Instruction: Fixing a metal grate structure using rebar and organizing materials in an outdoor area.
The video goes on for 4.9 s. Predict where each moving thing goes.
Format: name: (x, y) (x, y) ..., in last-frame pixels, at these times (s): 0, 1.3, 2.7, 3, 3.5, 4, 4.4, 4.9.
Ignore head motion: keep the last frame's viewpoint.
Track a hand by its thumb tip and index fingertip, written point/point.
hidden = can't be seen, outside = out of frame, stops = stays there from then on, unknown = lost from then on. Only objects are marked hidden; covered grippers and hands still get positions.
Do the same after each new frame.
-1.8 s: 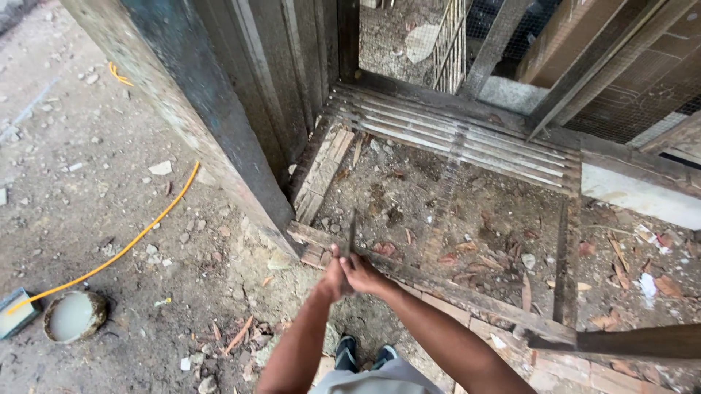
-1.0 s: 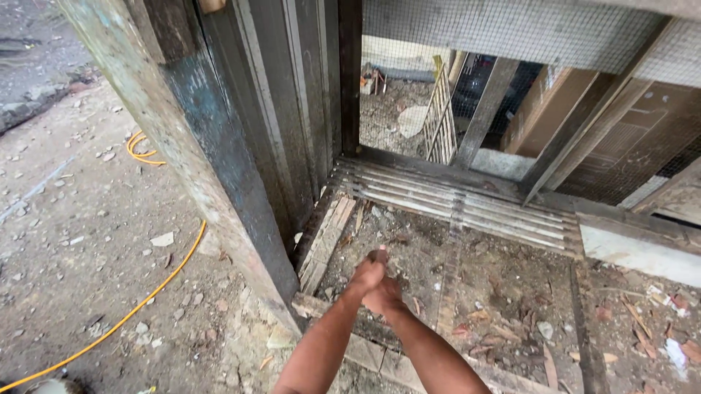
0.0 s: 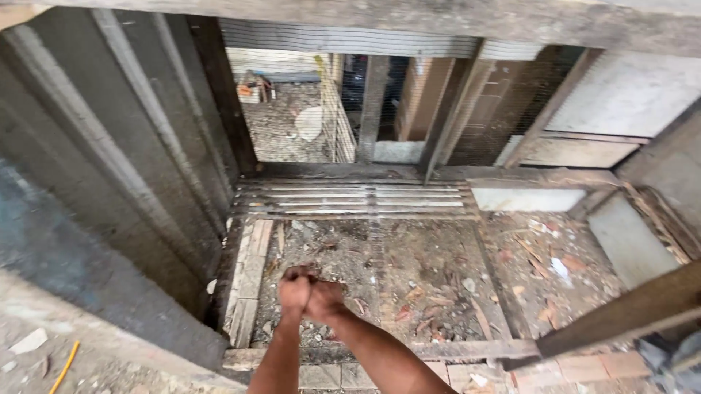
left hand: (303, 270)/(308, 268) (309, 267)/(312, 267) (304, 270)/(307, 272) (304, 271)/(308, 272) (304, 271)/(307, 273) (306, 272)/(309, 272) (304, 274)/(308, 275) (296, 284)/(300, 285)
right hand: (296, 304)/(304, 282) (306, 298)/(313, 289) (294, 308)/(302, 293) (292, 308)/(306, 295) (296, 306)/(305, 292) (294, 305)/(304, 294) (290, 303)/(299, 298) (294, 321)/(297, 305)

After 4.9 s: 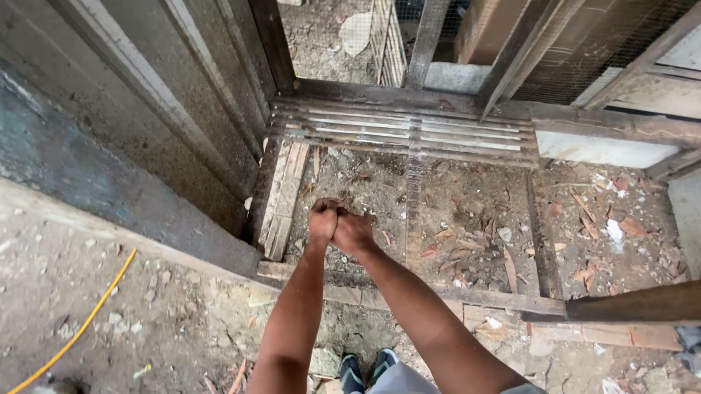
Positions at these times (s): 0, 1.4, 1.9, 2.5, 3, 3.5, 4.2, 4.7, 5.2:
ribbed steel rebar rod: hidden hidden hidden (289, 248) (274, 254) (266, 261) (270, 260) (254, 227) (242, 228)
left hand: (332, 202)/(336, 204) (330, 208)/(341, 204) (330, 223)/(336, 228) (266, 255)/(267, 270) (272, 268)/(268, 281) (273, 276)/(271, 287) (272, 291)/(273, 298) (251, 301)/(253, 302) (244, 320)/(248, 304)
right hand: (327, 235)/(331, 221) (329, 224)/(332, 178) (322, 247)/(326, 198) (318, 250)/(323, 245) (279, 261)/(273, 276) (276, 279)/(269, 294) (267, 272)/(257, 288) (253, 271)/(254, 268) (241, 283)/(244, 270)

